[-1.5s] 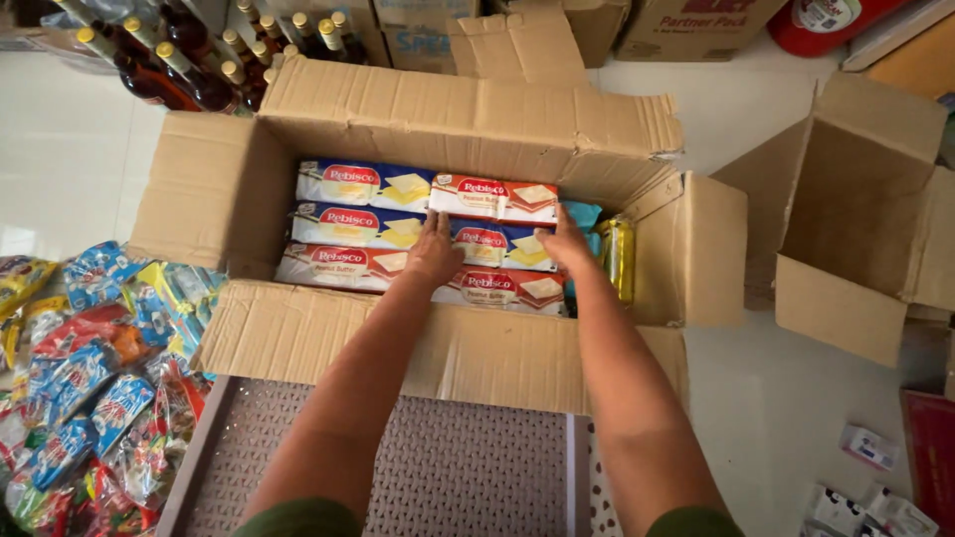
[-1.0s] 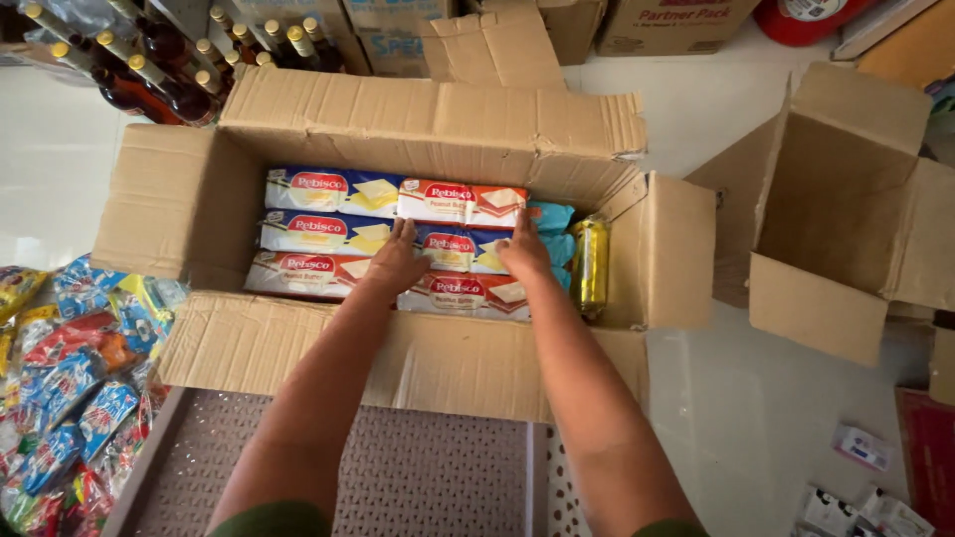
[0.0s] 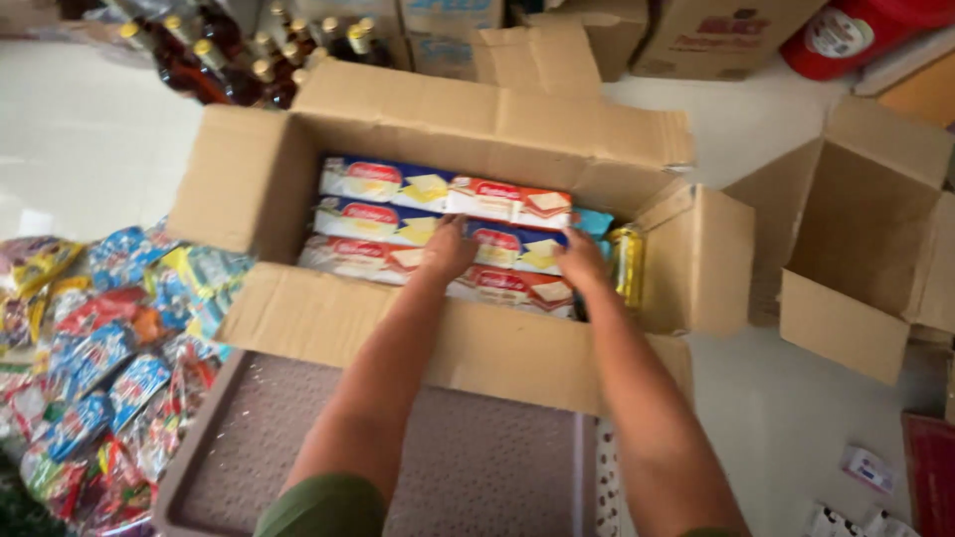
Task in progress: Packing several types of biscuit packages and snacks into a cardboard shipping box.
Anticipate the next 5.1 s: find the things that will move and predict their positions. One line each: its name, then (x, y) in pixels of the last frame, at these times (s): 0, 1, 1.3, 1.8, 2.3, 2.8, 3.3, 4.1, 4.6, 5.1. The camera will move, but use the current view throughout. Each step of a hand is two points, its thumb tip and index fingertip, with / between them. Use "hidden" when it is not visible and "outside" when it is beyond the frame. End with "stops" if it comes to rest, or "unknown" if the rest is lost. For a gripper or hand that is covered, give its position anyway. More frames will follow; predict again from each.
left hand: (471, 238)/(460, 214) (463, 288)/(459, 287) (451, 267)/(438, 248) (456, 272)/(442, 257) (451, 188)/(446, 175) (440, 191)/(424, 196) (441, 193)/(433, 196) (445, 201)/(439, 187) (472, 266)/(461, 194) (461, 270)/(449, 231)
right hand: (557, 247)/(570, 225) (541, 311)/(545, 293) (536, 285)/(564, 252) (534, 278)/(549, 256) (561, 209)/(565, 214) (550, 200)/(555, 207) (558, 217)/(558, 221) (557, 219)/(562, 224) (547, 251)/(558, 244) (549, 285)/(555, 283)

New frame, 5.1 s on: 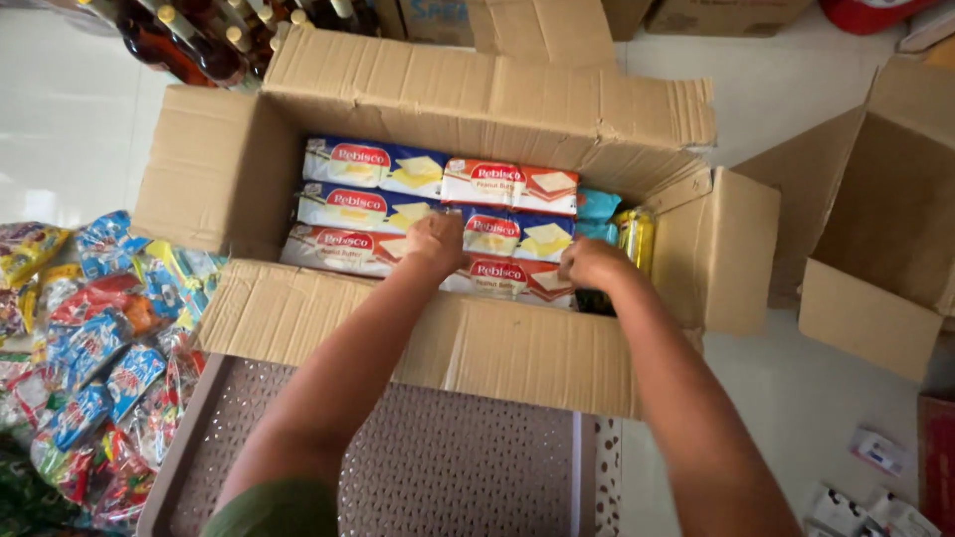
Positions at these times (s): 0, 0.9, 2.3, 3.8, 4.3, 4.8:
teal and yellow Hansel biscuit multipack: (184, 277) (184, 277) (227, 307) (37, 390) (112, 417) (392, 344)
left hand: (466, 266)/(452, 223) (446, 248)/(435, 242) (232, 349)/(219, 365) (30, 536)/outside outside (236, 360)/(270, 310)
right hand: (561, 277)/(567, 274) (501, 285)/(512, 275) (493, 293)/(492, 280) outside (179, 489)/(150, 425) (502, 446)/(464, 352)

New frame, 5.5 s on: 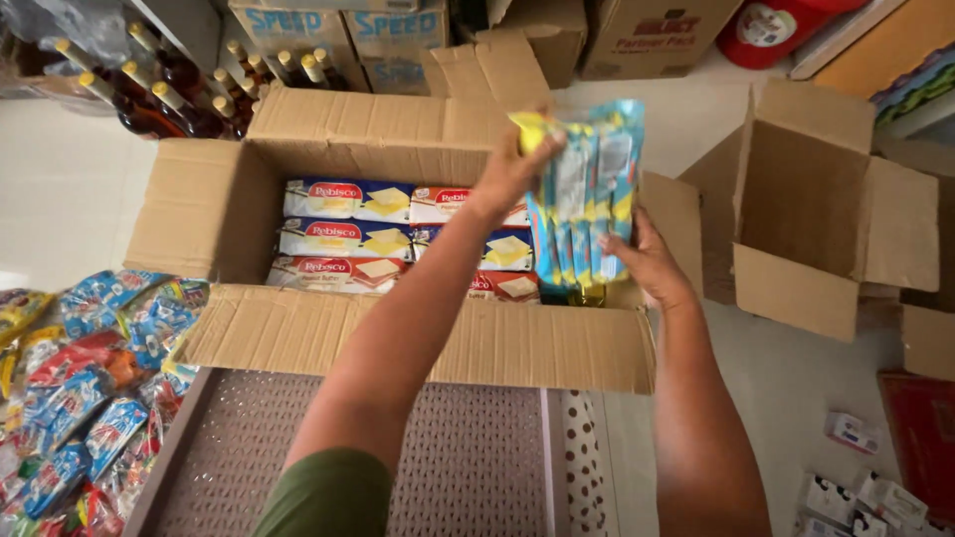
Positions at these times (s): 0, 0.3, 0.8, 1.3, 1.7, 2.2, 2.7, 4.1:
teal and yellow Hansel biscuit multipack: (583, 197) (574, 229) (575, 246) (577, 239) (562, 246) (557, 248) (559, 254) (543, 241)
left hand: (559, 138)/(549, 121) (558, 174)/(549, 177) (561, 226)/(548, 215) (562, 285)/(552, 258) (553, 306)/(547, 299) (548, 314)/(545, 310) (545, 301)/(537, 295) (480, 267)/(479, 254)
right hand: (599, 241)/(607, 209) (588, 245)/(606, 235) (591, 255)/(601, 254) (582, 240)/(604, 210) (528, 228)/(545, 195) (538, 223)/(548, 195) (554, 251)/(564, 222) (545, 270)/(563, 231)

